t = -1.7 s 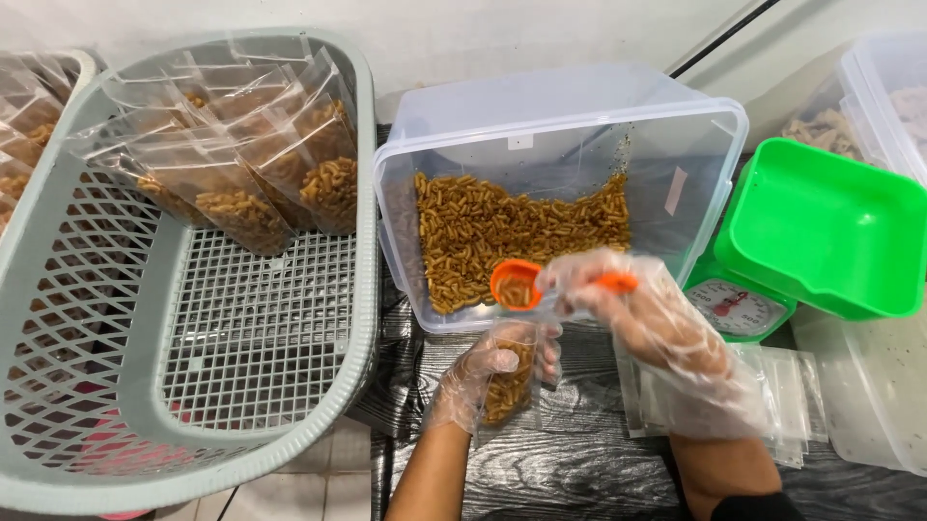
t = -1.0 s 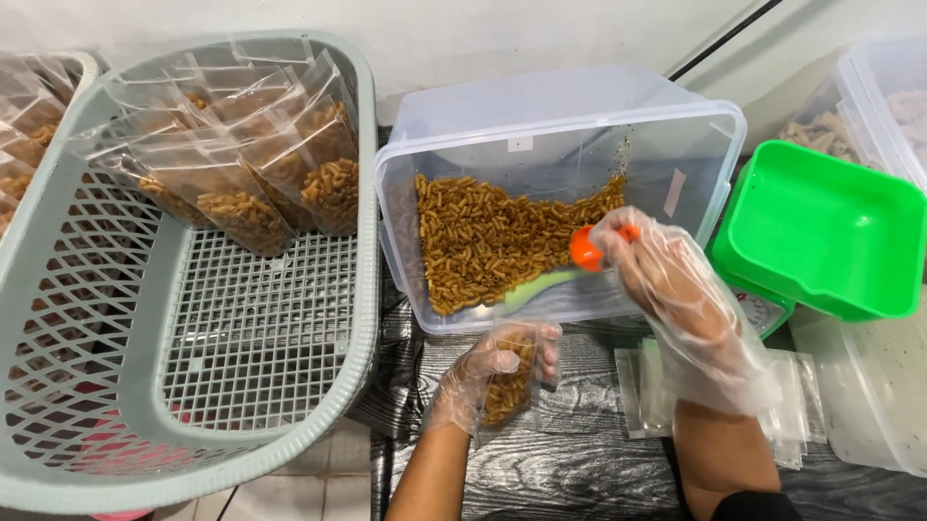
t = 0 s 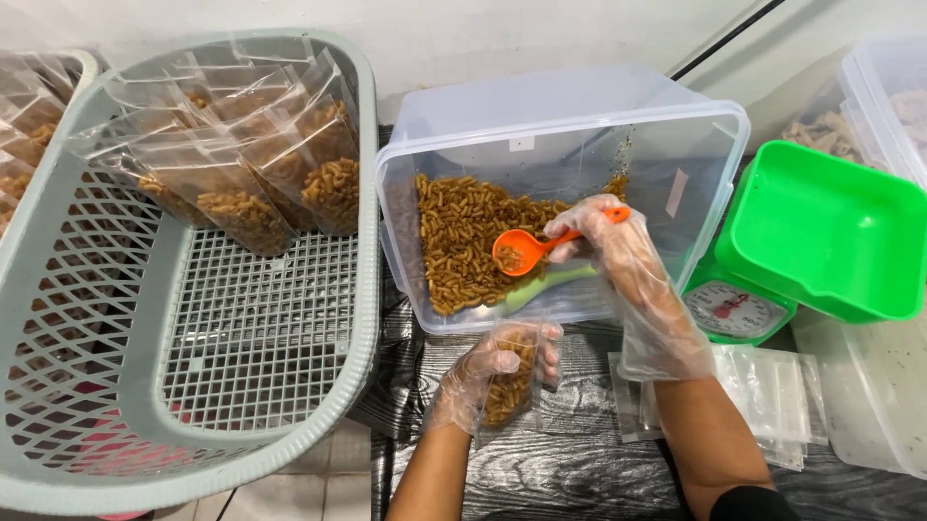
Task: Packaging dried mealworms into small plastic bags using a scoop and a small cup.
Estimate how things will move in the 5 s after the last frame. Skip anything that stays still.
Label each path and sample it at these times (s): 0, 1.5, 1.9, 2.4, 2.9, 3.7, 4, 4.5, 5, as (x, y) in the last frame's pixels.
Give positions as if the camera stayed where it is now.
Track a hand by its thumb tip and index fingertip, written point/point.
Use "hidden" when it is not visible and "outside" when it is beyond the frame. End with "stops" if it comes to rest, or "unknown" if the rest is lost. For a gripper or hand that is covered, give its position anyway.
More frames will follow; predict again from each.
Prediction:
orange plastic scoop: (547, 243) (528, 250) (551, 233) (603, 209) (592, 222) (596, 206) (559, 213) (549, 221) (559, 220)
clear bag of mealworms: (508, 379) (512, 378) (516, 376) (512, 276) (517, 259) (491, 253) (493, 255) stops
left hand: (516, 363)/(559, 334) (519, 363)/(559, 335) (536, 371)/(556, 324) (542, 280)/(500, 240) (540, 257)/(506, 223) (524, 257)/(480, 218) (523, 262)/(480, 218) (526, 266)/(483, 225) (522, 266)/(482, 228)
right hand: (575, 210)/(556, 237) (526, 235)/(528, 244) (577, 200)/(564, 222) (632, 206)/(622, 217) (622, 256)/(601, 253) (590, 204)/(593, 209) (562, 209)/(560, 217) (581, 197)/(575, 207) (575, 257)/(567, 258)

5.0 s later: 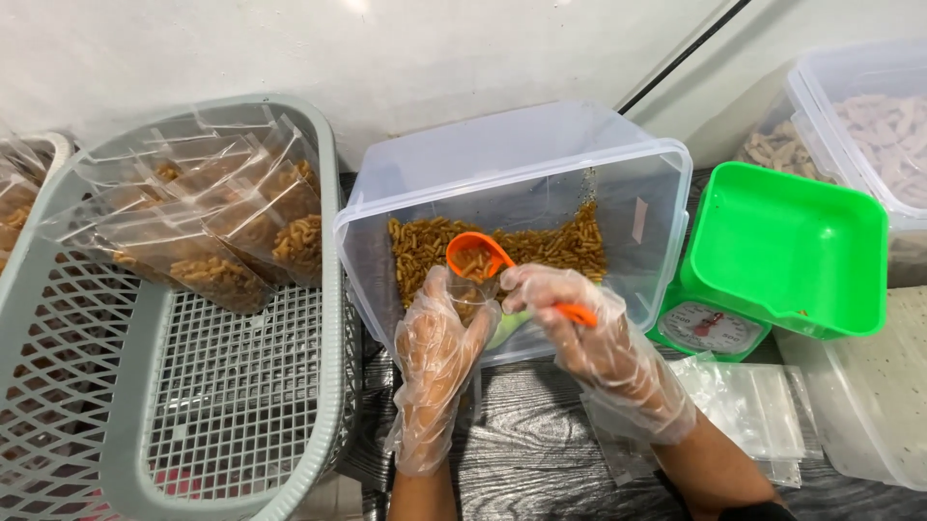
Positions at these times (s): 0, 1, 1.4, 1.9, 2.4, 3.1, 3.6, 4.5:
orange plastic scoop: (510, 271) (539, 258) (517, 265) (519, 267) (501, 280) (580, 229) (531, 243) (516, 266)
right hand: (528, 307)/(523, 306) (531, 252)/(536, 257) (522, 252)/(524, 258) (538, 289)/(535, 286) (519, 340)/(504, 331) (563, 244)/(567, 247) (526, 253)/(531, 255) (560, 314)/(555, 301)

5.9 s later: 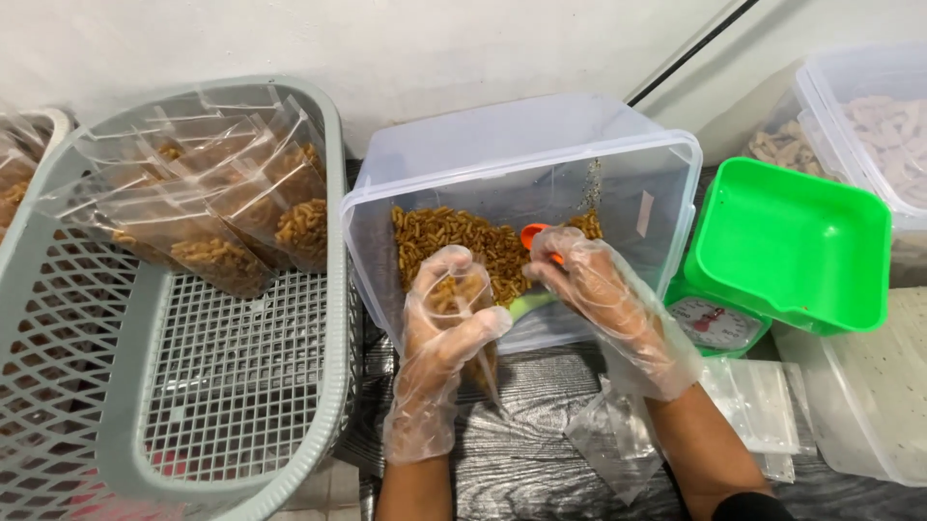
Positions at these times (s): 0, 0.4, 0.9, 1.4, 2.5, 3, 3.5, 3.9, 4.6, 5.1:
orange plastic scoop: (542, 243) (561, 268) (567, 286) stops
clear bag of mealworms: (463, 316) (496, 341) (511, 384) (514, 414) (554, 400) (547, 419) (555, 453) (524, 430) (530, 395) (535, 396)
left hand: (502, 320)/(468, 254) (543, 341)/(496, 280) (559, 391)/(511, 344) (568, 458)/(521, 374) (522, 435)/(520, 422) (485, 435)/(480, 417) (495, 415)/(492, 394) (513, 433)/(497, 381) (503, 401)/(500, 389) (506, 398)/(507, 392)
right hand: (528, 268)/(535, 258) (551, 325)/(557, 296) (560, 347)/(558, 311) (536, 420)/(536, 400) (590, 360)/(610, 370) (616, 394)/(616, 394) (571, 434)/(592, 421) (537, 440)/(533, 413) (568, 372)/(548, 346) (574, 382)/(561, 363)

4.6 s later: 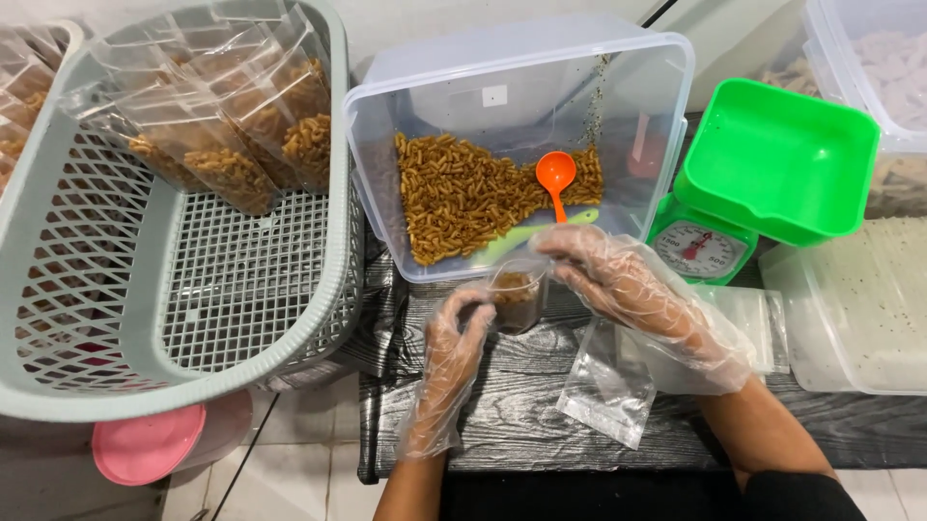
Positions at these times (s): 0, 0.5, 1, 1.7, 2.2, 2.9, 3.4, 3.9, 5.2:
clear bag of mealworms: (517, 294) (522, 294) (521, 299) (533, 289) (525, 288) (527, 284) (534, 292) (511, 294) (381, 273)
left hand: (493, 305)/(490, 295) (495, 300)/(497, 295) (510, 310)/(511, 300) (507, 330)/(505, 301) (487, 323)/(489, 302) (494, 323)/(484, 300) (498, 336)/(490, 314) (483, 324)/(472, 288) (327, 292)/(343, 300)
right hand: (553, 267)/(535, 242) (558, 277)/(546, 260) (511, 309)/(539, 295) (575, 227)/(574, 236) (581, 217)/(587, 238) (583, 215)/(587, 240) (568, 233)/(569, 253) (510, 282)/(512, 270) (445, 218)/(433, 206)

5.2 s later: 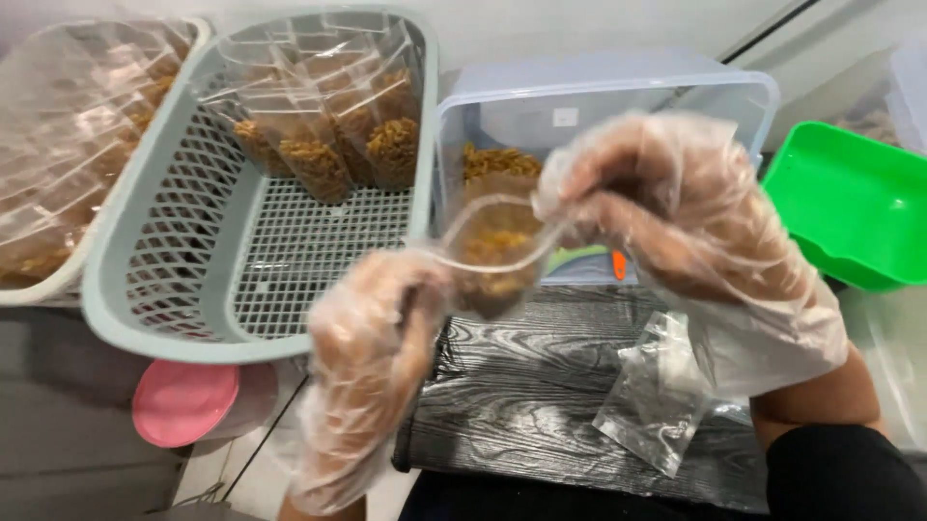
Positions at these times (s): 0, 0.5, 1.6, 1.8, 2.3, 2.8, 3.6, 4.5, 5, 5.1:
clear bag of mealworms: (495, 253) (789, 206) (890, 161) (884, 160) (881, 161) (924, 132) (592, 318) stops
left hand: (437, 267)/(448, 276) (730, 186)/(736, 184) (834, 143)/(873, 94) (820, 145)/(856, 79) (787, 148)/(828, 79) (820, 157)/(826, 75) (595, 315)/(592, 291) (578, 307)/(573, 297) (582, 300)/(576, 304) (584, 300)/(579, 302)
right hand: (571, 207)/(562, 196) (910, 161)/outside outside outside outside outside (613, 307)/(612, 296) stops

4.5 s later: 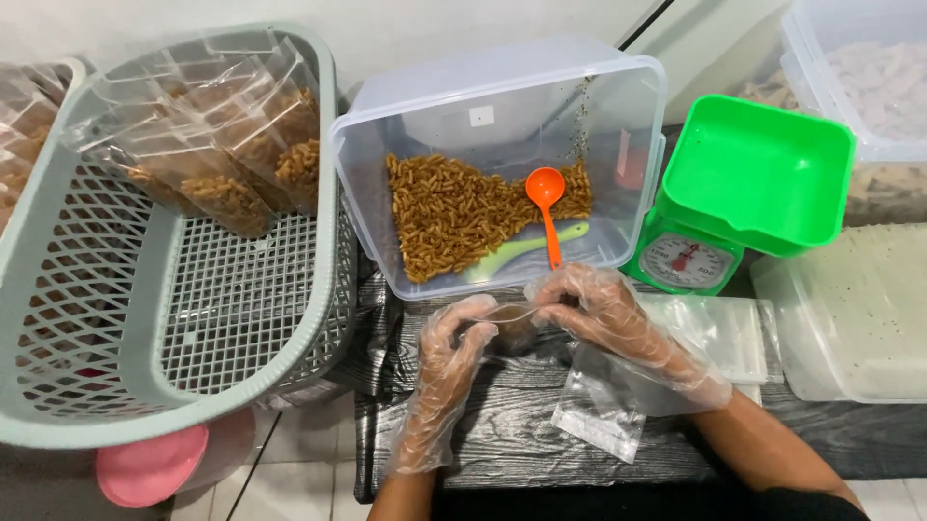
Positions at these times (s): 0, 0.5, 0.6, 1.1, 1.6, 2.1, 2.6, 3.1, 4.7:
clear bag of mealworms: (513, 324) (515, 322) (515, 321) (514, 320) (513, 322) (487, 341) (122, 172) (227, 192) hidden
empty clear zip bag: (601, 402) (601, 402) (601, 402) (601, 402) (601, 402) (601, 402) (601, 402) (601, 402) (608, 342)
left hand: (497, 319)/(495, 308) (501, 312)/(497, 315) (503, 312)/(499, 314) (500, 308)/(497, 314) (510, 317)/(505, 322) (504, 363)/(489, 304) (128, 207)/(74, 230) (258, 247)/(242, 201) (650, 343)/(579, 286)
right hand: (534, 311)/(530, 302) (532, 310)/(529, 300) (532, 310)/(528, 301) (529, 308)/(524, 300) (526, 308)/(521, 304) (494, 309)/(498, 306) (179, 98)/(205, 109) (233, 144)/(218, 144) (657, 358)/(655, 316)

